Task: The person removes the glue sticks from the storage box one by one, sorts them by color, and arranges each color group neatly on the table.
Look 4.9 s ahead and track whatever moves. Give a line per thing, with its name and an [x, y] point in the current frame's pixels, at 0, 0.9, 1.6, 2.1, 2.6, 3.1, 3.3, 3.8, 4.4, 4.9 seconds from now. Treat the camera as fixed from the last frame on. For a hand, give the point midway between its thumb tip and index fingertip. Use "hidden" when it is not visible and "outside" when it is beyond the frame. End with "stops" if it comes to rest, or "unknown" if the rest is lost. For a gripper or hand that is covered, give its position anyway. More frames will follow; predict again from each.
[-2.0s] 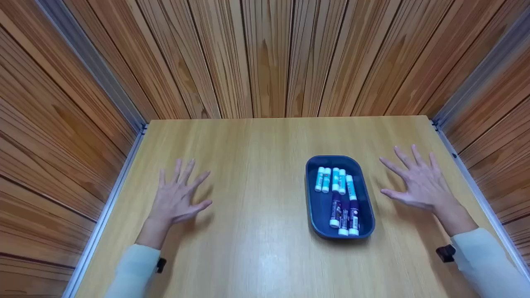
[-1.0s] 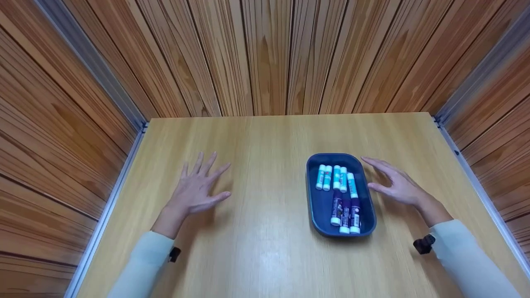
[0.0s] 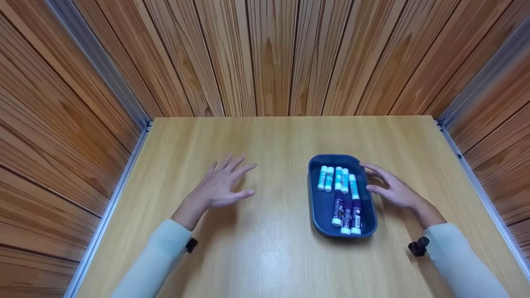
left hand: [259, 179] [306, 177] [329, 172] [348, 170] [354, 174] [351, 176] stops

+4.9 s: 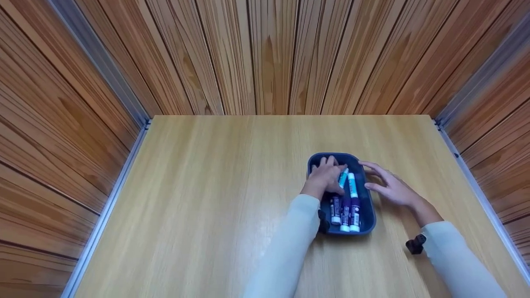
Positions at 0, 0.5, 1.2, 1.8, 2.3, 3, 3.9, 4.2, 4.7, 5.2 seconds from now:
teal and white glue stick: [343, 179] [343, 180] [343, 181] [347, 178] [346, 171] [330, 159] [283, 156] [271, 156] [268, 166] [268, 169]
left hand: [351, 178] [351, 181] [350, 181] [354, 178] [352, 171] [335, 159] [287, 155] [276, 156] [274, 166] [273, 169]

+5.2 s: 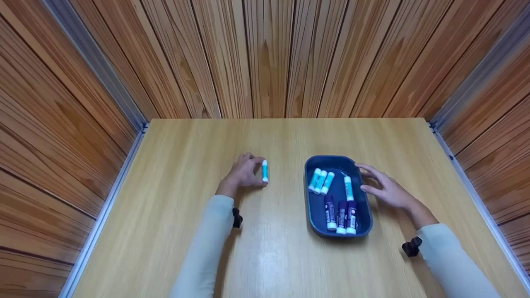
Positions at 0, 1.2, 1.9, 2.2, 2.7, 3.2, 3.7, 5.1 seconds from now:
left hand: [270, 172] [283, 166] [315, 167] [327, 168] [346, 170] [354, 173] [357, 180] [352, 182]

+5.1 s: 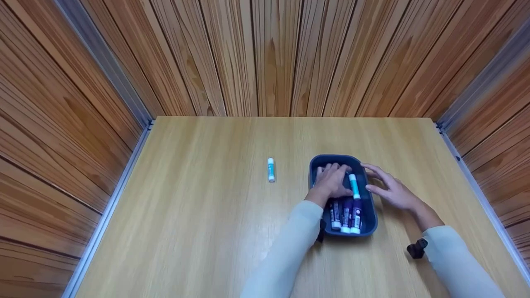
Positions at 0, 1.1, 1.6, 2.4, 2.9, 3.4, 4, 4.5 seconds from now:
teal and white glue stick: [354, 186] [353, 184] [353, 184] [352, 182] [353, 174] [351, 170] [330, 166] [310, 160]
left hand: [357, 181] [358, 182] [360, 183] [359, 180] [359, 172] [357, 169] [336, 165] [316, 160]

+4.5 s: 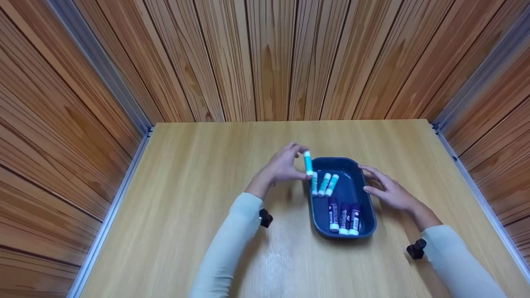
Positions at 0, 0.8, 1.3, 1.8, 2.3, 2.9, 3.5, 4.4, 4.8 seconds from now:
teal and white glue stick: [308, 163] [276, 159] [267, 167] [263, 172] stops
left hand: [314, 163] [281, 158] [272, 166] [268, 171] [267, 172] [269, 172] [273, 170] [300, 169] [316, 171]

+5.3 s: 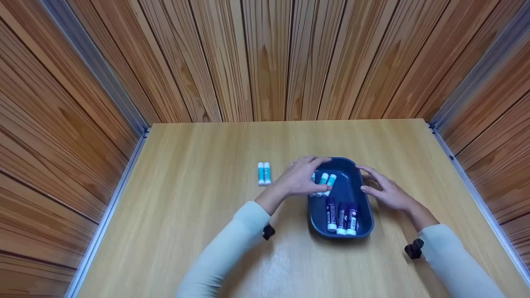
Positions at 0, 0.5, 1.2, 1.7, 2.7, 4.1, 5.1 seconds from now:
teal and white glue stick: [330, 184] [330, 184] [330, 184] [335, 182] [347, 192] stops
left hand: [336, 173] [347, 176] unknown

